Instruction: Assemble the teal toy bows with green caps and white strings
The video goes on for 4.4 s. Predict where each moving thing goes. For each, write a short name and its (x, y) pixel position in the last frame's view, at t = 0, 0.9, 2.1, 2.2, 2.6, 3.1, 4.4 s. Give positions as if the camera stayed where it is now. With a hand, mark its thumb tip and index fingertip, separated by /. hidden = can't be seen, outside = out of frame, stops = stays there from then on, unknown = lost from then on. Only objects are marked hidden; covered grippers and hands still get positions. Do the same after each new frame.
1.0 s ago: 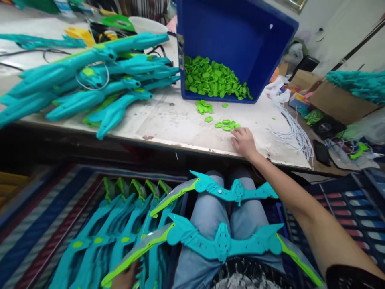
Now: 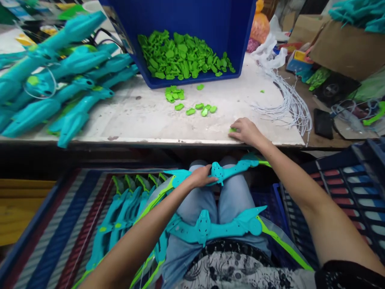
small green cap: (233, 130) (218, 172) hidden hidden hidden hidden hidden
small green cap: hidden hidden (225, 128) (224, 127) (221, 179) (221, 182) (222, 183)
left hand: (216, 180)/(214, 169) (220, 167)/(218, 167) (220, 178)/(217, 177) (220, 177)/(219, 176) (220, 174)/(222, 174) (221, 178)/(218, 177) (224, 178)/(218, 177)
right hand: (229, 131)/(230, 129) (216, 176)/(217, 161) (224, 131)/(223, 127) (225, 131)/(222, 128) (220, 184)/(218, 177) (218, 185)/(218, 175) (220, 185)/(219, 174)

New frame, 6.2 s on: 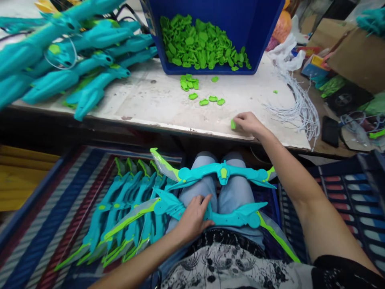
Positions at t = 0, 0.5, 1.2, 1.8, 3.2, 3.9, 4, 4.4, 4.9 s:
teal toy bow with green tips: (209, 215) (218, 206) (224, 209) (224, 208) (217, 208) (220, 207) stops
small green cap: (233, 124) (239, 128) (232, 203) (225, 213) hidden hidden hidden hidden hidden
small green cap: (221, 102) (221, 102) (221, 102) (221, 102) hidden (242, 134) (241, 146) (219, 207) (220, 208)
left hand: (210, 222)/(213, 196) (215, 217)/(223, 201) (225, 206)/(222, 203) (228, 213)/(222, 206) (220, 203)/(221, 190) (225, 202)/(221, 203) (223, 201)/(222, 200) (223, 202)/(220, 201) (223, 206)/(222, 201)
right hand: (234, 118)/(232, 122) (238, 130)/(239, 128) (234, 209)/(229, 200) (225, 220)/(222, 211) (232, 119)/(227, 114) (242, 138)/(236, 136) (237, 154)/(234, 147) (217, 217)/(216, 209) (215, 213)/(220, 189)

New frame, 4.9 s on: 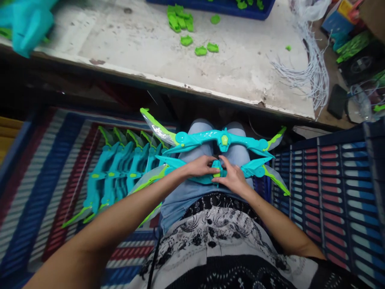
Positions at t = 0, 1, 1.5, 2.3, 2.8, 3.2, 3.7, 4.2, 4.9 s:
teal toy bow with green tips: (224, 140) (224, 140) (225, 139) (209, 134) (209, 138) stops
teal toy bow with green tips: (217, 171) (214, 172) (217, 175) (212, 175) (212, 175) (212, 175) (212, 175) (212, 175) (207, 174)
small green cap: (224, 140) (224, 140) (226, 140) (210, 131) (210, 136) stops
white string: hidden hidden hidden hidden hidden (316, 148) (307, 155) (306, 154) (251, 192)
left hand: (221, 171)/(219, 168) (208, 170)/(207, 158) (216, 164)/(216, 152) (210, 141)/(207, 125) (213, 150)/(210, 132) (263, 196)/(263, 197) (272, 196)/(274, 193) (276, 196)/(280, 199) (234, 190)/(220, 195)
right hand: (212, 178)/(217, 157) (248, 152)/(244, 152) (237, 147)/(236, 137) (273, 113)/(268, 112) (312, 114)/(315, 113) (303, 187)/(299, 185) (296, 200)/(292, 197) (293, 201)/(286, 198) (282, 198)/(300, 190)

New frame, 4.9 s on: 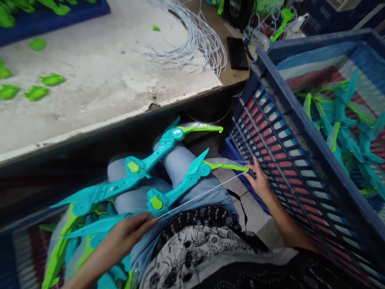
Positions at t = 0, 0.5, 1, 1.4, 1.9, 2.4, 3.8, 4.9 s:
teal toy bow with green tips: (135, 171) (135, 171) (135, 171) (135, 171) (135, 171) (131, 172) (137, 169) (155, 152)
white string: (203, 193) (198, 200) (193, 205) (193, 205) (193, 205) (193, 205) (193, 205) hidden
white string: hidden hidden hidden (223, 90) (232, 109) (241, 102) (126, 174) (52, 207)
right hand: (244, 173)/(253, 156) (228, 120)/(224, 117) (214, 67)/(208, 65) (226, 102)/(219, 100) (236, 113)/(234, 104) (223, 130)/(222, 132) (219, 135)/(223, 120) (126, 170)/(116, 167)

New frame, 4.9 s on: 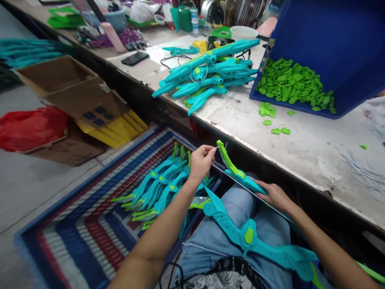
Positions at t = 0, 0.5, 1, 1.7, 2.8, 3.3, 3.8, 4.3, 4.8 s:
teal toy bow with green tips: (265, 193) (265, 193) (264, 198) (263, 203) (265, 210) (264, 211) (263, 217) (255, 223) (255, 223)
teal toy bow with green tips: (248, 238) (248, 238) (248, 238) (248, 238) (248, 238) (248, 238) (248, 238) (254, 235) (249, 249)
white string: hidden hidden hidden hidden hidden hidden hidden (222, 254) (255, 283)
white string: (260, 199) (260, 198) (255, 196) (245, 191) (259, 207) (261, 208) (261, 226) (243, 227) (243, 227)
left hand: (216, 148)/(215, 151) (219, 147)/(218, 149) (219, 153)/(216, 152) (215, 159)/(217, 159) (205, 153)/(204, 154) (214, 155)/(213, 156) (208, 174)/(211, 169) (188, 252)/(190, 253) (199, 234)/(203, 230)
right hand: (257, 193)/(251, 182) (257, 193)/(250, 182) (237, 164)/(233, 157) (237, 120)/(238, 123) (208, 155)/(203, 151) (216, 155)/(212, 158) (217, 167)/(215, 169) (192, 210)/(188, 199) (197, 210)/(193, 197)

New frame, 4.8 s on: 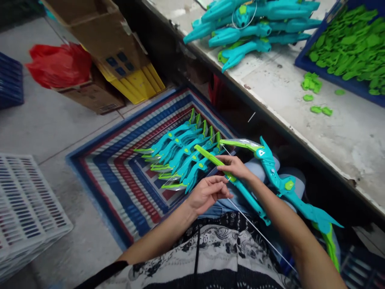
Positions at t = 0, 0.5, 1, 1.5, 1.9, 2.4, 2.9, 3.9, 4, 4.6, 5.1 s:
teal toy bow with green tips: (257, 209) (260, 207) (261, 206) (259, 206) (259, 210) (260, 207) (263, 208) (264, 213) (264, 214) (252, 213) (263, 214)
white string: (259, 231) (241, 214) (239, 211) (241, 207) (241, 210) (237, 190) (239, 208) (238, 203) (237, 204) (222, 205) (234, 217)
left hand: (225, 182)/(226, 182) (205, 152)/(201, 154) (204, 147)/(201, 150) (207, 144)/(205, 140) (206, 144)/(205, 141) (210, 141)/(213, 140) (205, 128)/(202, 129) (209, 141)/(210, 141) (211, 143)/(210, 143) (203, 157)/(205, 157) (238, 202)/(249, 199)
right hand: (217, 168)/(213, 157) (220, 167)/(216, 156) (220, 166)/(216, 155) (219, 167)/(215, 156) (209, 142)/(207, 141) (245, 92)/(245, 99) (208, 144)/(206, 148) (209, 138)/(205, 141) (210, 139)/(207, 143) (208, 152)/(206, 157) (277, 183)/(285, 171)

